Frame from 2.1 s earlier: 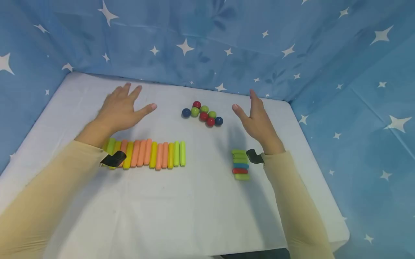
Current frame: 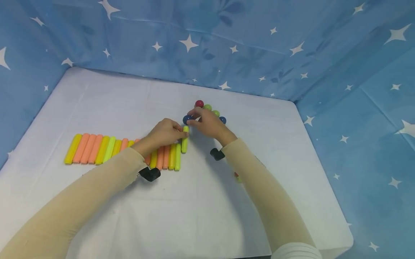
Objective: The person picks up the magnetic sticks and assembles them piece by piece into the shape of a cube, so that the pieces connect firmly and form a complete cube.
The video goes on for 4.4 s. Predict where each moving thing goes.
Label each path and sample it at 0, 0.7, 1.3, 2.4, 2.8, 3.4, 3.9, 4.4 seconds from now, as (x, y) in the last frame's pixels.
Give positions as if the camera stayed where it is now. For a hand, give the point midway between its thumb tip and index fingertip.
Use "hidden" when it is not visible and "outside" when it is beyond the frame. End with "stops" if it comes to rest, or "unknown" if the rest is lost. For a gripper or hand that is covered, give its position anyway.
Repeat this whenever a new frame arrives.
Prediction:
blue ball: (187, 120) (180, 117) (178, 115) (184, 125) (184, 128) (180, 125) stops
long lime stick: (185, 140) (182, 136) (181, 131) (184, 144) (184, 147) (180, 146) stops
long lime stick: (178, 157) (178, 157) (180, 160) (203, 130) (201, 128) (198, 126) stops
left hand: (187, 134) (184, 118) (182, 115) (189, 126) (195, 127) (191, 128) (189, 128) (187, 123)
right hand: (190, 119) (187, 130) (184, 162) (209, 132) (203, 130) (218, 125) stops

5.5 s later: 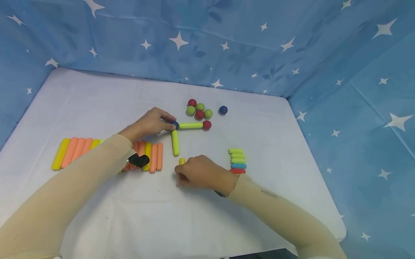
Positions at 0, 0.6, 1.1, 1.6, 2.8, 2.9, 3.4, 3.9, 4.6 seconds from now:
long yellow stick: (182, 167) (210, 158) (211, 149) (209, 145) stops
blue ball: (223, 110) (223, 110) (223, 110) (223, 110) (226, 122) (226, 122) (185, 157) (176, 160) (176, 159)
right hand: (186, 183) (218, 165) (215, 151) (217, 141) (230, 123) (229, 122) (188, 158) (180, 163) (213, 114)

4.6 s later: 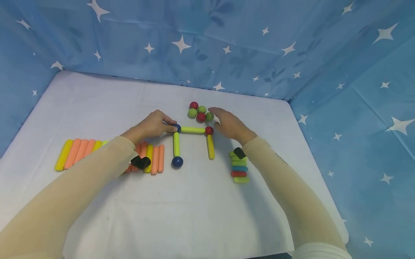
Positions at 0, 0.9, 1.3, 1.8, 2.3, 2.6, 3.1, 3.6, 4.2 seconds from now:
green ball: (209, 117) (226, 132) (218, 165) (213, 163) (212, 163) (212, 163) (212, 163) (212, 163) hidden
long orange stick: (161, 158) (161, 158) (161, 158) (161, 158) (161, 158) (161, 158) (164, 168) (171, 189) (193, 168)
right hand: (215, 117) (228, 133) (220, 163) (216, 157) (216, 151) (190, 163) (169, 183) (176, 193) (191, 169)

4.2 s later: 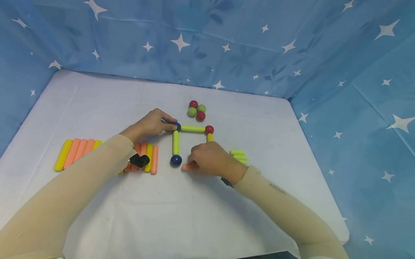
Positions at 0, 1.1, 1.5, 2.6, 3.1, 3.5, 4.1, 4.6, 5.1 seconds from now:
short lime stick: (237, 153) hidden hidden (236, 151) (230, 143) (197, 133) (186, 137) stops
right hand: (191, 168) (207, 163) (214, 160) (241, 152) (233, 145) (202, 135) (190, 138) (185, 141) (163, 175)

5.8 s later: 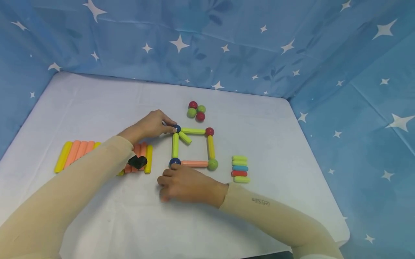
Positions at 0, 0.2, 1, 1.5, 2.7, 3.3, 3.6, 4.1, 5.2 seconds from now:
long orange stick: (164, 196) (164, 199) (198, 148) (199, 143) (200, 147) (198, 150) (198, 151) (197, 157) (197, 157)
right hand: (168, 195) (165, 199) (199, 150) (196, 140) (201, 148) (198, 147) (199, 146) (221, 168) (220, 175)

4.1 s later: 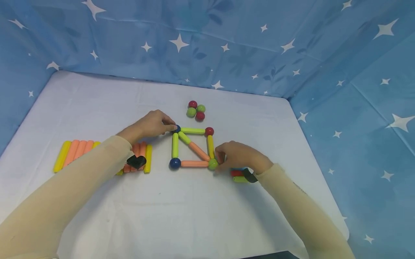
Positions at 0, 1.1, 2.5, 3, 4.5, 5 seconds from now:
long yellow stick: (148, 159) (148, 159) (149, 157) (167, 134) (172, 156) (172, 157)
red ball: (200, 116) (200, 116) (200, 116) (200, 116) (179, 137) (176, 145)
left hand: (179, 127) (179, 132) (149, 146) (170, 127) (176, 153) (178, 148)
right hand: (221, 168) (220, 174) (219, 159) (211, 123) (183, 138) (178, 148)

